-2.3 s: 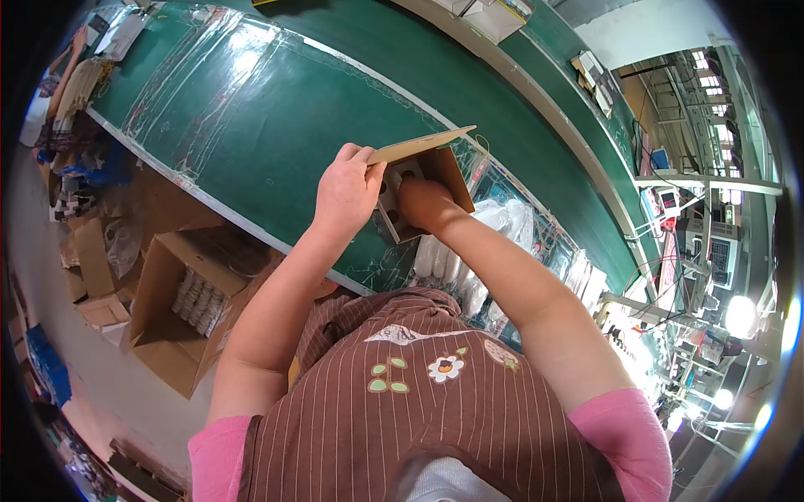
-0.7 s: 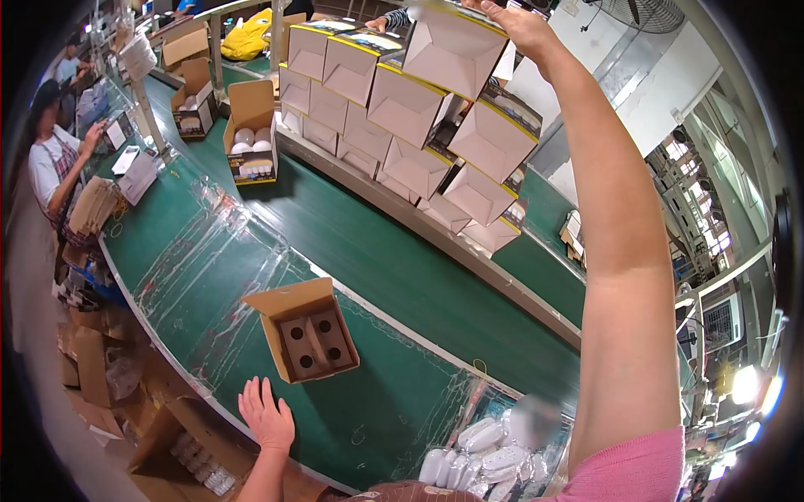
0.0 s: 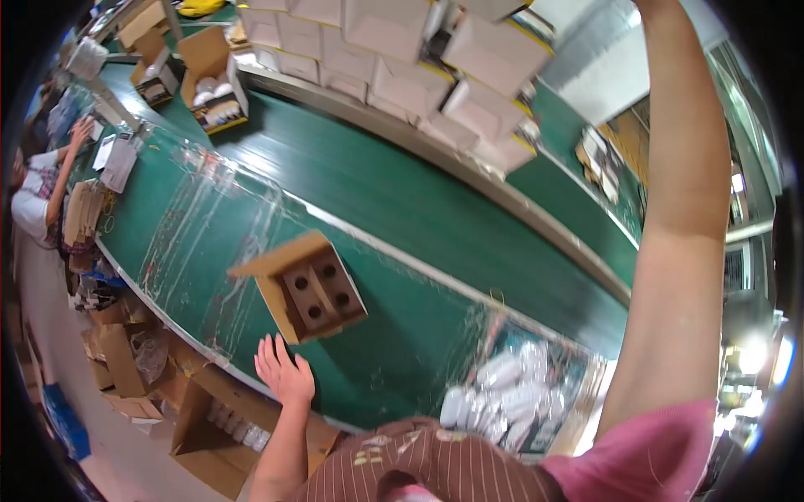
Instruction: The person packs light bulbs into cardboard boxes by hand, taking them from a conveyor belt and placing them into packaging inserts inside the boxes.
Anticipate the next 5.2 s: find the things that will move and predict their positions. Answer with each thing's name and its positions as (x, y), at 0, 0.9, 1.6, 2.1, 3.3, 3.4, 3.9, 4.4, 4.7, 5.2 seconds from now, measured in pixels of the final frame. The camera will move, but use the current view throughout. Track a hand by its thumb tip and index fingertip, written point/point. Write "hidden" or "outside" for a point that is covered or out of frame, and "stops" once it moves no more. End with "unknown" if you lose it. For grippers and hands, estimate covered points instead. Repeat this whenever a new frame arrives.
cardboard bulb box with insert: hidden (448, 374) (462, 385) (464, 388) (437, 365) (427, 359) (454, 365) (467, 372) stops
white remote in plastic wrap: (499, 371) (500, 375) (434, 368) (433, 370) hidden hidden hidden hidden hidden (458, 375)
white light bulb: hidden hidden hidden hidden hidden (608, 356) (584, 395) (494, 381) (442, 369) (442, 369)
white light bulb: hidden hidden hidden hidden hidden hidden hidden (618, 364) (618, 364) (606, 344)

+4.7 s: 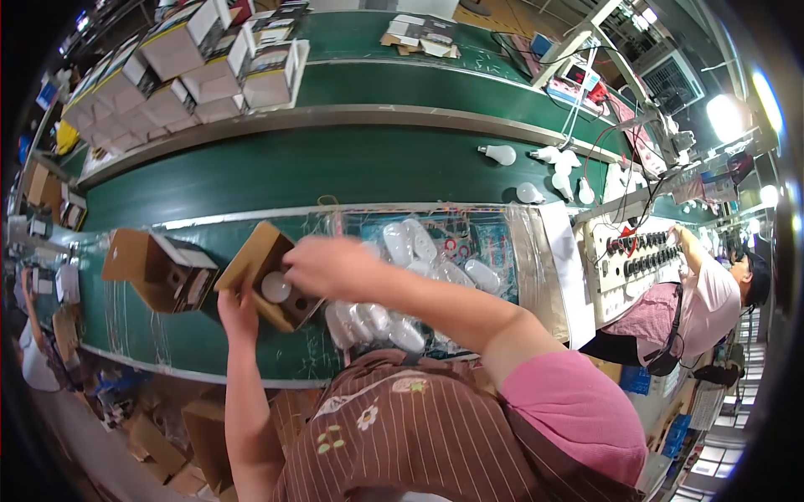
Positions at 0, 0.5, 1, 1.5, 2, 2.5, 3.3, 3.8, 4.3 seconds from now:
white light bulb: (529, 193) (508, 185) (277, 279) (290, 261) stops
white light bulb: (499, 154) (499, 154) (499, 154) (499, 154) (435, 161) (301, 293) (206, 168) stops
white light bulb: hidden hidden hidden hidden hidden hidden (506, 183) (271, 310) (283, 304)
right hand: (306, 267)/(306, 248) (502, 190)/(502, 176) (296, 278)/(280, 264) (325, 227)/(310, 217) (420, 176)/(425, 156) (292, 316)/(298, 297) (502, 190)/(503, 174) (315, 295)/(296, 275) (305, 297)/(301, 285)

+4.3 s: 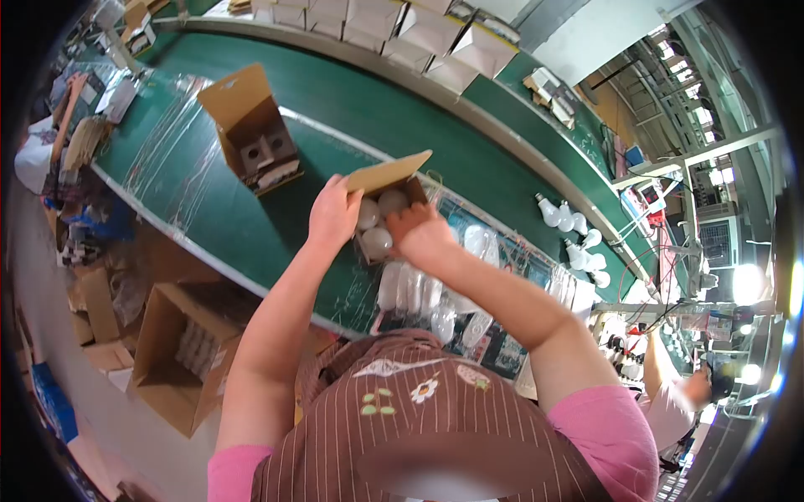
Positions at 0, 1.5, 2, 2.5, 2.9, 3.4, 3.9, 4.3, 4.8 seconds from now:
cardboard bulb box with insert: (255, 136) (370, 176) (393, 208) (390, 209) (390, 209) (391, 205) (392, 209) (395, 207) (397, 201)
cardboard bulb box with insert: (387, 207) (423, 67) stops
white light bulb: (403, 231) (430, 83) stops
white light bulb: (548, 211) (520, 188) (379, 208) (372, 208) stops
white light bulb: hidden (551, 176) (551, 176) (551, 176) (515, 166) (401, 200) stops
white light bulb: hidden hidden (546, 226) (546, 226) (546, 226) (546, 226) (529, 215) (517, 210) (384, 238)
left hand: (359, 189)/(355, 180) (346, 163)/(335, 158) (360, 185)/(354, 185) stops
right hand: (398, 241)/(400, 229) (522, 188)/(522, 183) (369, 223)/(379, 201) (497, 156)/(503, 146) (508, 177)/(514, 165) (405, 214)/(397, 201) (505, 204)/(509, 191) (511, 213)/(519, 200) (378, 228)/(391, 223)

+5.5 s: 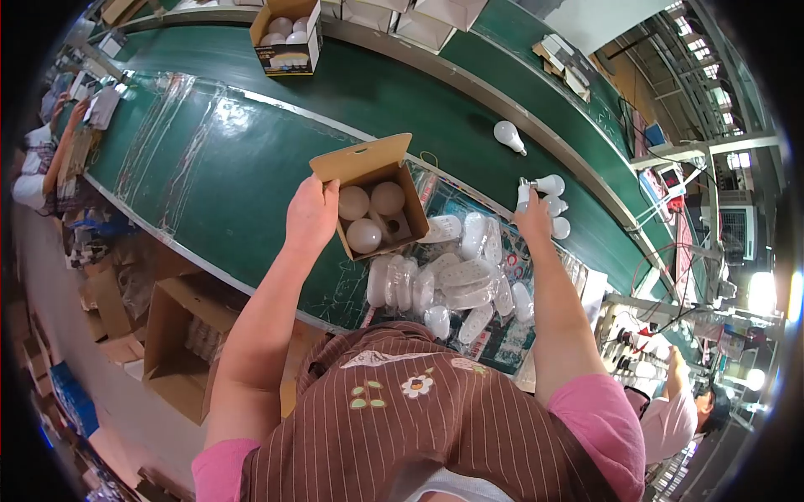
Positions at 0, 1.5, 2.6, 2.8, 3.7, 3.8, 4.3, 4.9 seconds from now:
cardboard bulb box with insert: (371, 201) (369, 121) (203, 64) stops
cardboard bulb box with insert: hidden hidden outside (298, 128) (302, 229) (303, 228) (341, 219) (348, 216)
white remote in plastic wrap: (440, 228) (440, 228) (440, 228) (440, 228) (431, 228) (431, 225) (335, 213) (340, 220)
white light bulb: (524, 197) (305, 39) stops
left hand: (333, 181)/(327, 182) (295, 241)/(283, 219) (294, 241)/(283, 217) (275, 230)/(267, 215) (234, 252)/(232, 222) (259, 256)/(248, 230) (304, 212)/(305, 209) (304, 212)/(307, 207)
right hand: (514, 206)/(528, 193) (382, 160)/(380, 159) (396, 3)/outside (356, 164)/(352, 151) (442, 237)/(438, 217) (441, 237)/(440, 217) (356, 237)/(362, 230) (351, 248)/(351, 231)

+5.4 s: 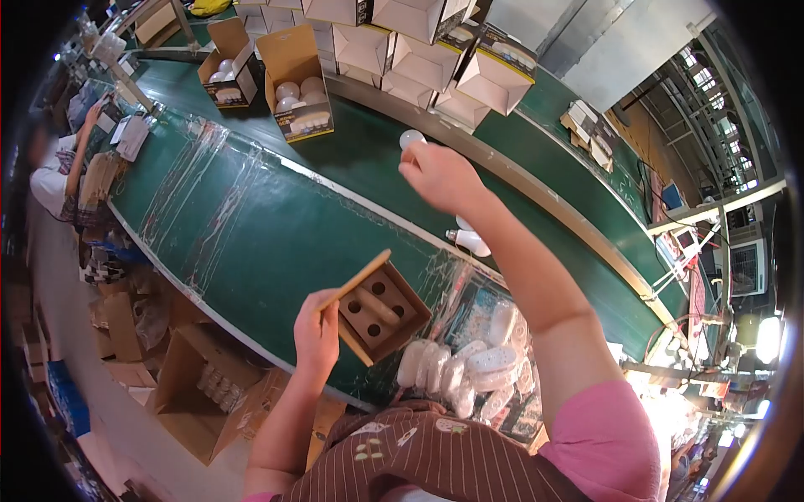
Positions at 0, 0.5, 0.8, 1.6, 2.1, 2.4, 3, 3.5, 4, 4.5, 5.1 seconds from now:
cardboard bulb box with insert: (377, 310) (377, 309) (373, 310) (377, 313) (377, 313) (372, 314) (372, 315) (373, 313) (374, 312) (334, 307) (331, 309)
white light bulb: (412, 142) (440, 190) (450, 264) (347, 313) stops
white light bulb: (471, 241) (471, 241) hidden hidden (456, 254) (387, 294) (388, 294) (387, 294) (392, 291) (377, 295) (377, 295)
white light bulb: (512, 251) (512, 251) (512, 251) (512, 251) (512, 251) (512, 251) (512, 251) (512, 251) (512, 251) (307, 140) (425, 178)
left hand: (332, 302)/(335, 296) (336, 302)/(339, 293) (334, 300)/(337, 294) (336, 302)/(337, 296) (337, 302)/(338, 296) (338, 304)/(337, 295) (338, 304)/(338, 296) (338, 304)/(339, 295) (337, 303)/(339, 295) (297, 306)/(297, 294) (296, 302)/(298, 293)
right hand: (400, 175)/(405, 164) (435, 198)/(441, 174) (453, 275)/(446, 232) (432, 256)/(430, 238) (455, 287)/(454, 243) (401, 310)/(393, 299) (400, 306)/(386, 288) (393, 308)/(381, 292) (391, 303)/(377, 284) (319, 154)/(313, 125) (412, 180)/(411, 155)

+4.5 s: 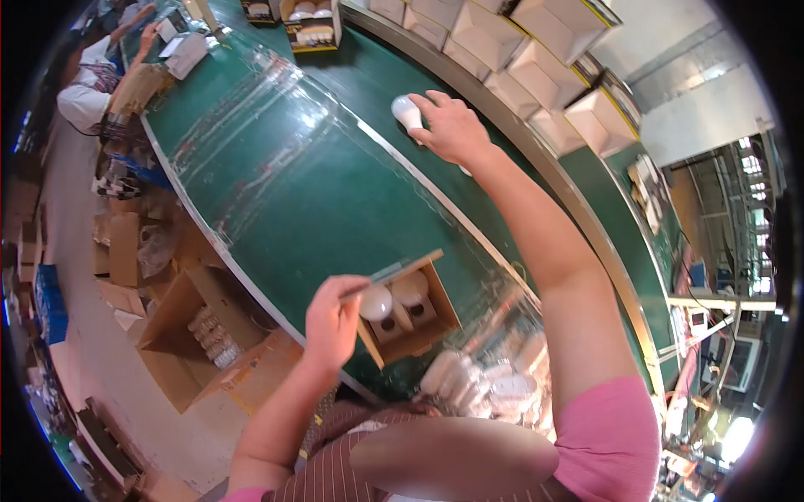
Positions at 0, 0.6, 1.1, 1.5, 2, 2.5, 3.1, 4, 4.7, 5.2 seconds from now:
cardboard bulb box with insert: (402, 309) (406, 307) (436, 312) (437, 309) (426, 326) (431, 318) (441, 309) (469, 123) (452, 84) (452, 84)
cardboard bulb box with insert: hidden hidden hidden hidden (566, 21) (566, 21) (566, 21) (566, 21) (576, 24) (449, 292)
white light bulb: (407, 113) (520, 197) (439, 366) (410, 352) stops
white light bulb: (544, 260) (544, 260) (544, 260) (544, 260) (531, 207) (527, 378) (447, 348) hidden (459, 104) (459, 104)
left hand: (357, 298)/(362, 284) (360, 294)/(364, 284) (396, 314)/(395, 305) (399, 315)/(397, 304) (398, 316)/(397, 312) (398, 316)/(398, 307) (400, 317)/(400, 302) (341, 325)/(336, 298) (341, 320)/(339, 291) (338, 303)/(331, 276)
right hand: (418, 133)/(418, 100) (517, 199)/(516, 170) (434, 384)/(440, 345) (411, 373)/(424, 356) (523, 210)/(531, 198) (530, 391)/(537, 344) (442, 355)/(449, 345) (472, 157)/(470, 151) (621, 10)/outside (499, 351)/(497, 343)

